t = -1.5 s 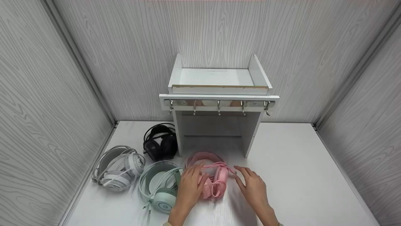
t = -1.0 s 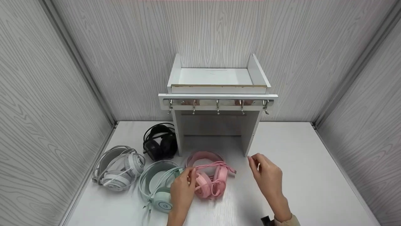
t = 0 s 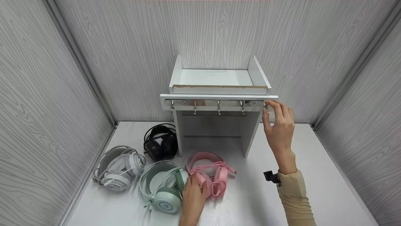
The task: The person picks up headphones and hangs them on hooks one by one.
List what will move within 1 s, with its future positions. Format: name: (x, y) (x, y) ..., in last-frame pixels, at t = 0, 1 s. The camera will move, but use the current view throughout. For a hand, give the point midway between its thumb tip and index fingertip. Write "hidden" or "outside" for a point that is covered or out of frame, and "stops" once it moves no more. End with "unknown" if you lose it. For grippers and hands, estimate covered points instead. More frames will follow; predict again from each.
right hand: (262, 103) (244, 86)

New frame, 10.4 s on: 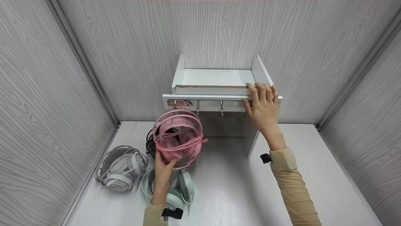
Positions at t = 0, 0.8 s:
left hand: (166, 147) (157, 149)

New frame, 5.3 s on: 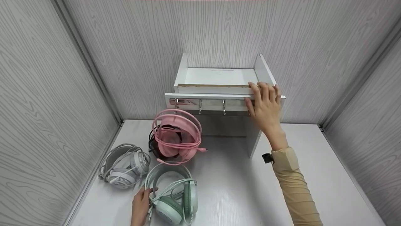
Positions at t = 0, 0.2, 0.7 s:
mint green headphones: (172, 193) (174, 195) (181, 199)
left hand: (149, 184) (150, 184) (158, 183)

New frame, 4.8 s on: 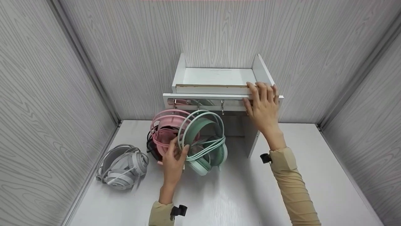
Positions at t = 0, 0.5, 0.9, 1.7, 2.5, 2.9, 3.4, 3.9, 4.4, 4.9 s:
left hand: (182, 139) (175, 139) (166, 145) (140, 155) (105, 170) (104, 174) (109, 170) (113, 168) (110, 172) (103, 177)

